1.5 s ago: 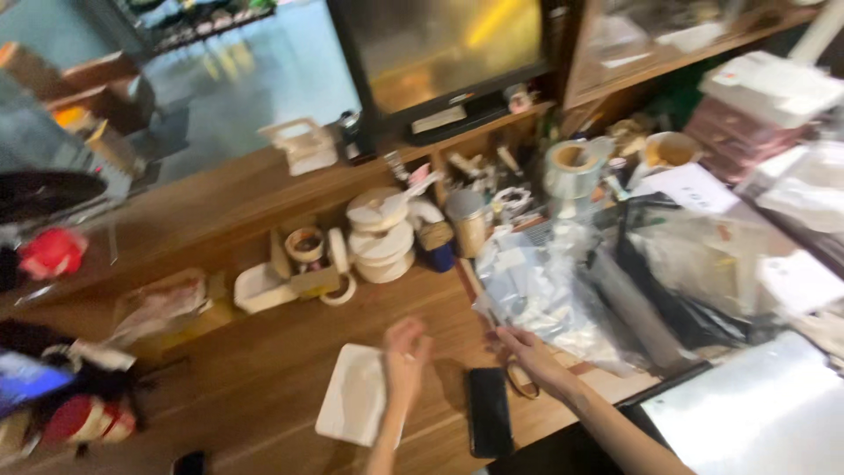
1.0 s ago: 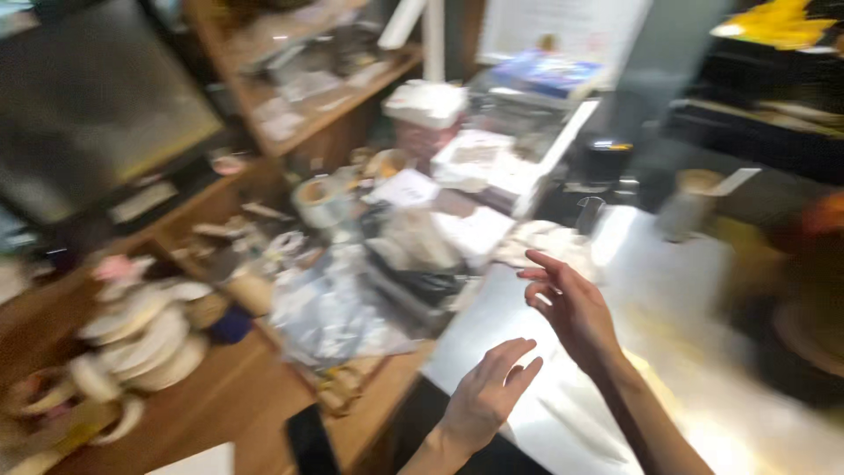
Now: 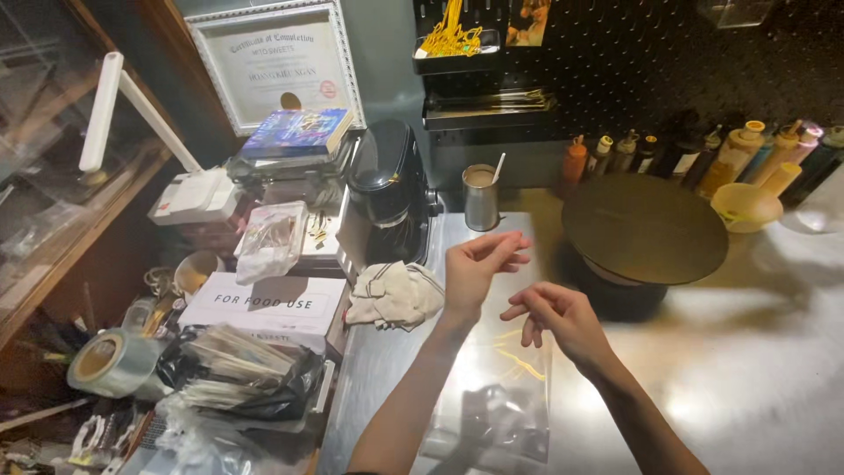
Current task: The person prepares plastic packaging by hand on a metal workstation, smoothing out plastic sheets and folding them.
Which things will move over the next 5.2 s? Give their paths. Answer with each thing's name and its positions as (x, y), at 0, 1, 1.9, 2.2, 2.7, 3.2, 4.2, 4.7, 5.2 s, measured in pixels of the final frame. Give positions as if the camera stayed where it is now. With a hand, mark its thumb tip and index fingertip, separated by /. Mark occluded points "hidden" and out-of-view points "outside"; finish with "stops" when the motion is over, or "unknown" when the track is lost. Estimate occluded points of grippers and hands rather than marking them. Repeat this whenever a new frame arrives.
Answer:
clear plastic bag: (498, 393) (502, 405) (552, 382) (524, 381) (507, 364) (518, 354) (534, 369) stops
small piece of clear tape: (524, 251) (584, 251) (560, 340) hidden hidden hidden hidden hidden hidden
left hand: (522, 240)/(523, 233) (441, 301)/(443, 306) (500, 321)/(528, 328) (485, 317)/(510, 306) (477, 318)/(496, 310) (481, 315)/(493, 309) (490, 341)/(485, 352) (487, 344)/(497, 341) (494, 350)/(498, 352)
right hand: (525, 292)/(511, 299) (593, 280)/(586, 271) (560, 340)/(559, 346) (525, 318)/(522, 317) (501, 311)/(499, 310) (490, 317)/(497, 319) (488, 331)/(497, 332) (495, 330)/(476, 329) (500, 339)/(487, 339)

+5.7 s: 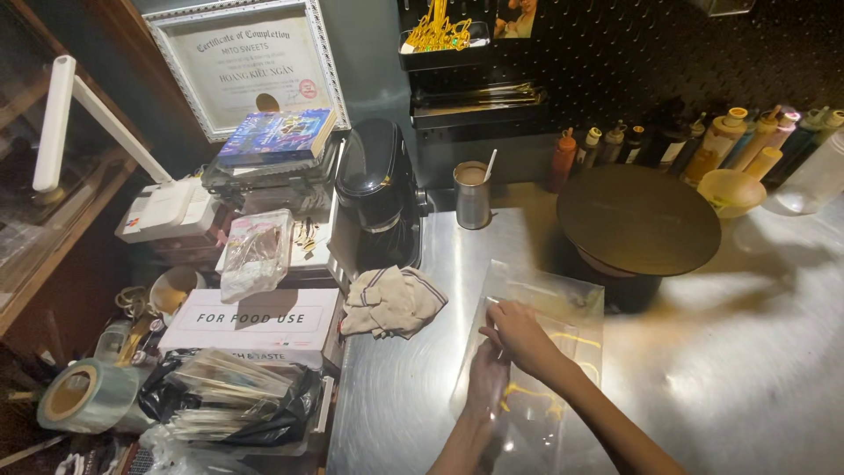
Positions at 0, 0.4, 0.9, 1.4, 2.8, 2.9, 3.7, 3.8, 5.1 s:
clear plastic bag: (534, 363) (542, 356) (526, 358) (506, 351) (522, 366) (521, 379) outside outside outside
left hand: (499, 347)/(500, 349) (494, 334)/(496, 325) (498, 343)/(489, 348) (469, 334)/(463, 315) (540, 305)/(562, 287) (532, 317)/(551, 295) outside/(394, 431) outside/(352, 448) outside
right hand: (485, 327)/(495, 329) (499, 320)/(506, 329) (494, 332)/(481, 329) (522, 314)/(512, 294) (567, 290)/(566, 282) (553, 301)/(551, 293) (405, 415)/(387, 406) (373, 428)/(352, 421) outside

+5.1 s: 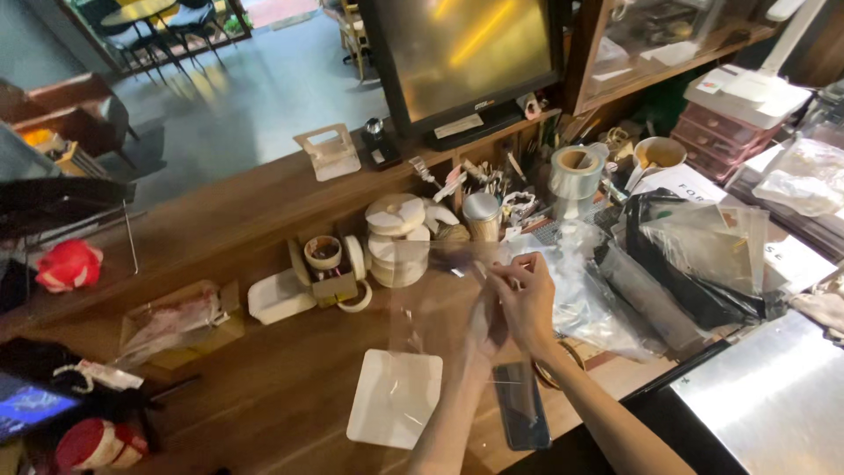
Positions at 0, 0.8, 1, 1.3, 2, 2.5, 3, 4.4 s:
clear plastic bag: (446, 340) (418, 383) (417, 379) (420, 379) (430, 382) (434, 370) (463, 355) hidden
left hand: (498, 278)/(505, 273) (451, 370)/(457, 370) (479, 362)/(485, 364) (485, 358)/(491, 362) (473, 358)/(470, 349) (477, 370)/(480, 366) (511, 299)/(519, 293) outside
right hand: (491, 276)/(493, 270) (478, 331)/(474, 324) (485, 331)/(476, 326) (482, 327)/(477, 325) (489, 322)/(484, 323) (488, 317)/(490, 327) (519, 300)/(525, 307) outside

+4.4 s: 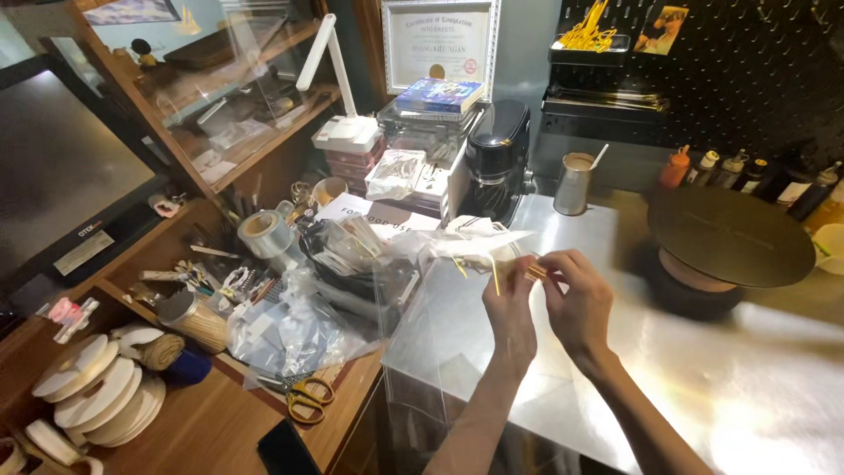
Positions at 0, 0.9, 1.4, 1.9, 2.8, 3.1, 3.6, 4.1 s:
clear plastic bag: (451, 336) (369, 345) outside outside outside outside outside hidden
white rounded square card: outside outside outside outside (218, 421) (204, 421) stops
left hand: (535, 266)/(529, 259) (376, 293)/(399, 280) outside/(152, 463) outside outside (242, 457)/outside outside (453, 278)/(441, 251)
right hand: (542, 274)/(538, 268) (408, 280)/(404, 276) (212, 424)/(211, 418) outside (259, 417)/(271, 420) (275, 389)/(280, 396) (321, 293)/(317, 294) (514, 247)/(534, 225)

